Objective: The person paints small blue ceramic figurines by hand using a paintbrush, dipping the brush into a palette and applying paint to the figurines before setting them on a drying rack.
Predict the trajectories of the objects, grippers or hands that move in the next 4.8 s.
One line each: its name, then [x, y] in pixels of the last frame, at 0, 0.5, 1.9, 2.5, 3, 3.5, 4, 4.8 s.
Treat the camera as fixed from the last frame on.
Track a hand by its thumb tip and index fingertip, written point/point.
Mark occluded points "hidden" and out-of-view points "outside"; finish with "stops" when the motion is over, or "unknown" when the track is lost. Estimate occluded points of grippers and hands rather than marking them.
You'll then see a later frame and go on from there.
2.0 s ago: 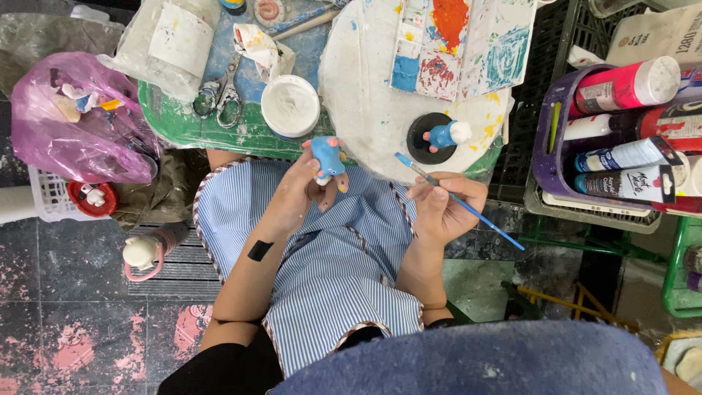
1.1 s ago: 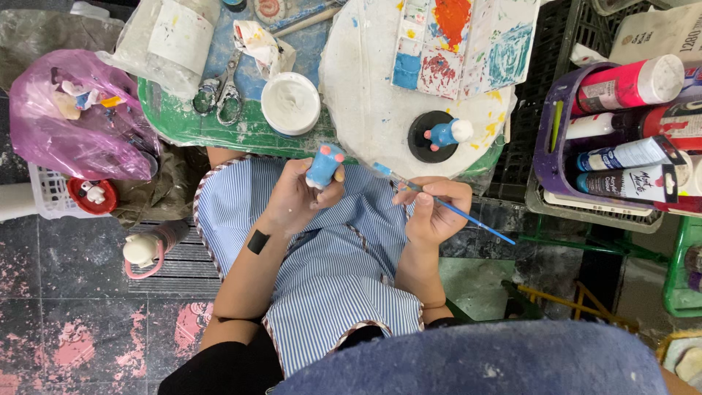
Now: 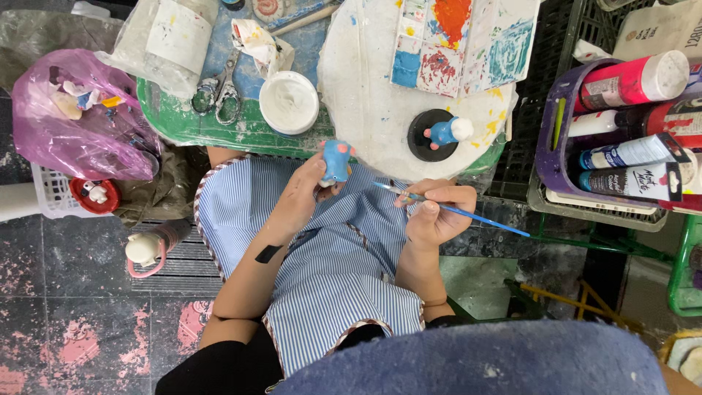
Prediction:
blue ceramic figurine: [336, 162] [341, 144] [343, 93] [391, 87] [392, 114] [385, 127] [399, 125] [379, 92]
blue paintbrush: [451, 210] [478, 211] [486, 216] [520, 206] [469, 157] [478, 154] [478, 157] [473, 172]
left hand: [319, 160]/[350, 161] [338, 141]/[333, 156] [356, 86]/[323, 77] [388, 106]/[363, 72] [393, 128]/[368, 106] [393, 138]/[365, 119] [404, 136]/[377, 115] [392, 101]/[356, 91]
right hand: [428, 206]/[437, 192] [458, 206]/[463, 193] [468, 211]/[469, 200] [524, 199]/[514, 181] [434, 144]/[464, 142] [449, 135]/[470, 139] [444, 138]/[471, 143] [458, 156]/[466, 157]

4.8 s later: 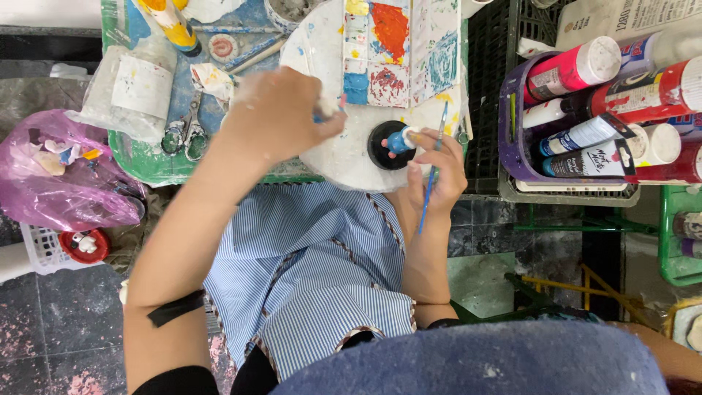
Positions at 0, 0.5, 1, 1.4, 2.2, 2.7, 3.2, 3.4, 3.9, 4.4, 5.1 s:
blue ceramic figurine: [328, 109] [319, 106] [227, 86] [242, 108] [350, 123] [296, 128] [314, 114] [317, 106] [304, 88] [362, 49] [358, 51]
blue paintbrush: [432, 169] [472, 186] [466, 185] [451, 169] [449, 181] [426, 169] [484, 118] [466, 90] [476, 109] [476, 134] [481, 147]
folding white paint palette: [400, 50] [400, 50] [400, 50] [400, 50] [400, 50] [400, 50] [400, 50] [388, 44] [374, 39] [375, 50] [366, 51]
left hand: [341, 115]/[307, 111] [322, 99]/[288, 109] [252, 87]/[213, 90] [249, 106]/[209, 113] [369, 126]/[335, 121] [275, 118]/[279, 136] [290, 106]/[308, 101] [291, 97]/[315, 88] [281, 73]/[296, 78] [383, 17]/[339, 16] [351, 33]/[363, 20]
right hand: [415, 157]/[424, 156] [453, 174]/[461, 171] [450, 174]/[458, 170] [424, 149]/[444, 148] [430, 162]/[444, 162] [411, 159]/[422, 156] [469, 103]/[480, 103] [449, 77]/[455, 73] [464, 77]/[456, 80] [469, 119]/[462, 120] [478, 132]/[467, 135]

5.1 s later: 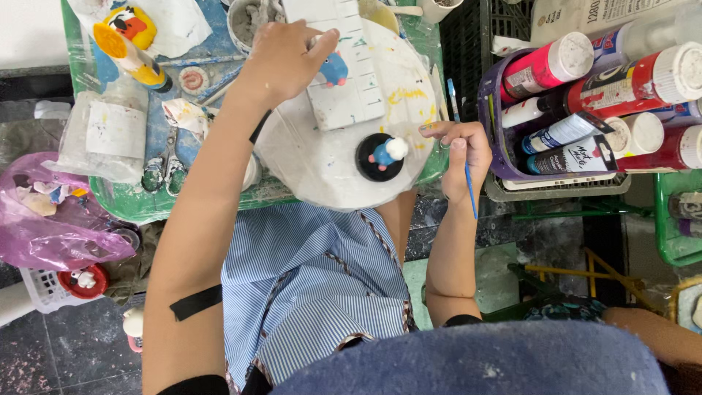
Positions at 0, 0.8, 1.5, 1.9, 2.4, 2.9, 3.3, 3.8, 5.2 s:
blue ceramic figurine: [332, 67] [286, 81] [278, 105] [279, 92] [275, 103] [275, 103] [275, 103] [275, 103] [264, 89]
blue paintbrush: [464, 151] [428, 170] [434, 168] [434, 169] [421, 200] [388, 201] [364, 198] [408, 172] [447, 178]
folding white paint palette: [340, 66] [299, 109] [293, 105] stops
left hand: [323, 50]/[334, 35] [279, 48]/[259, 75] [285, 82]/[252, 96] [300, 92]/[256, 97] [261, 145]/[242, 142] [203, 232]/[212, 227] [243, 229]/[245, 216] [227, 205]/[205, 185] [264, 105]/[263, 62]
right hand: [459, 137]/[449, 140] [427, 156]/[418, 157] [431, 156]/[423, 157] [433, 156]/[425, 157] [424, 197]/[409, 183] [388, 198]/[389, 192] [367, 201]/[372, 195] [411, 179]/[416, 171] [454, 182]/[453, 177]

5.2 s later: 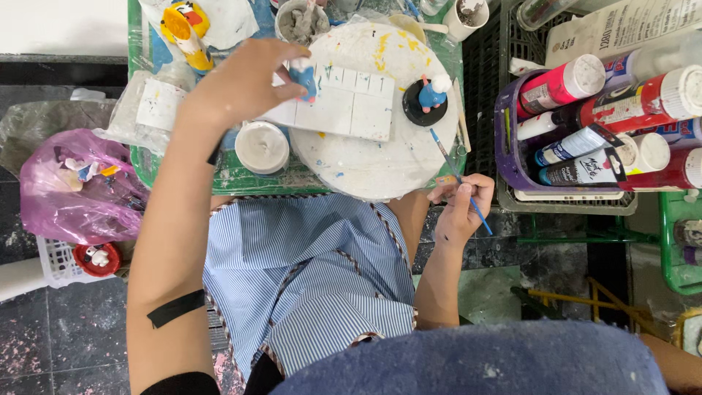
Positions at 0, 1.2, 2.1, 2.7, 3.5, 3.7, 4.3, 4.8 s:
blue ceramic figurine: [303, 79] [342, 147] [335, 168] [321, 176] [320, 183] [336, 170] [335, 181] [311, 200]
blue paintbrush: [461, 181] [374, 136] [359, 151] [367, 153] [343, 156] [354, 159] [358, 153] [339, 156]
left hand: [301, 94]/[305, 55] [330, 182]/[341, 118] [333, 189]/[322, 150] [326, 191]/[309, 156] [322, 200]/[314, 155] [328, 211]/[310, 142] [322, 208]/[311, 153] [305, 226]/[305, 180]
right hand: [467, 185]/[466, 180] [343, 165]/[368, 151] [339, 183]/[357, 166] [360, 183]/[364, 165] [335, 189]/[347, 169] [352, 172]/[355, 164] [352, 182]/[365, 169] [330, 208]/[350, 180]

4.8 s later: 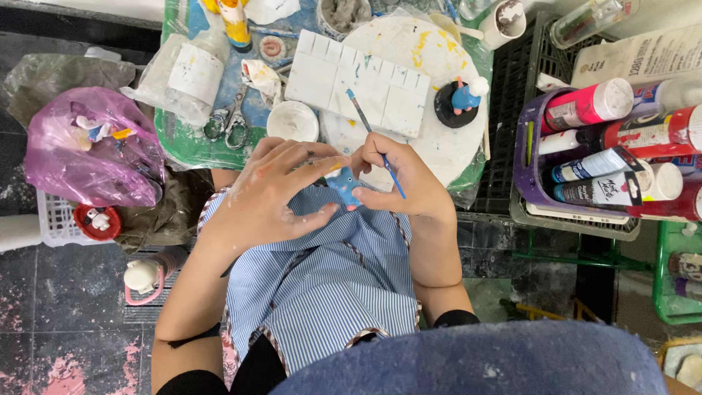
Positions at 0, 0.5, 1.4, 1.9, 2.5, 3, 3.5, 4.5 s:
blue ceramic figurine: [343, 184] [319, 191] [288, 195] [241, 185] [251, 140] [340, 94] [348, 94] [366, 95]
blue paintbrush: [376, 144] [348, 148] [314, 151] [361, 148] [452, 146] [472, 176] [486, 187] [505, 174]
left hand: [336, 209]/[345, 162] [311, 167]/[316, 139] [285, 167]/[273, 137] [237, 148]/[211, 135] [253, 91]/[228, 77] [369, 47]/[356, 21] [390, 71]/[382, 52] [375, 82]/[374, 53]
right hand: [359, 195]/[383, 169] [326, 212]/[351, 180] [292, 212]/[320, 185] [329, 182]/[362, 184] [423, 154]/[438, 170] [459, 184]/[457, 187] [516, 207]/[486, 193] [484, 186]/[490, 183]

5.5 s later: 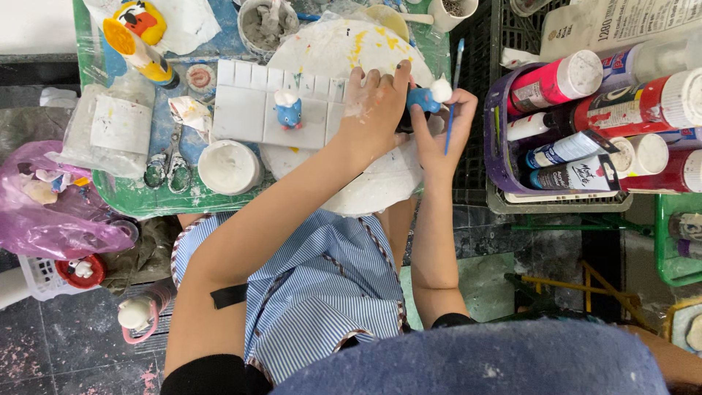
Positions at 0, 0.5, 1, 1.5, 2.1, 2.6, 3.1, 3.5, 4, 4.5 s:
blue ceramic figurine: [426, 99] [469, 119] [358, 126] [339, 128] stops
blue paintbrush: [453, 99] [495, 117] [389, 111] [399, 139] [342, 181] [269, 163] [243, 159] [245, 193] [261, 195] [283, 183]
black jar lid: [407, 114] [404, 106] [178, 170] [178, 205] [214, 232] [223, 181] [222, 176] [238, 225] [260, 238] [278, 220]
white jar with black and blue label: [229, 168] [229, 168] [229, 168] [229, 168] [229, 168] [229, 168] [232, 181] [218, 237] [228, 267] [247, 241]
left hand: [402, 136]/[402, 59] [396, 139]/[396, 59] [215, 194]/[111, 159] [214, 227]/[121, 194] [245, 253]/[187, 208] [253, 206]/[184, 149] [270, 189]/[200, 150] [263, 240]/[208, 199] [281, 265]/[202, 258] [277, 250]/[231, 213]
right hand: [414, 107]/[446, 97] [453, 125]/[488, 114] [356, 137]/[381, 120] [357, 150]/[387, 130] [329, 195]/[347, 196] [260, 199]/[269, 183] [231, 203]/[243, 175] [244, 249]/[253, 212] [256, 239]/[277, 216] [276, 217]/[296, 203]

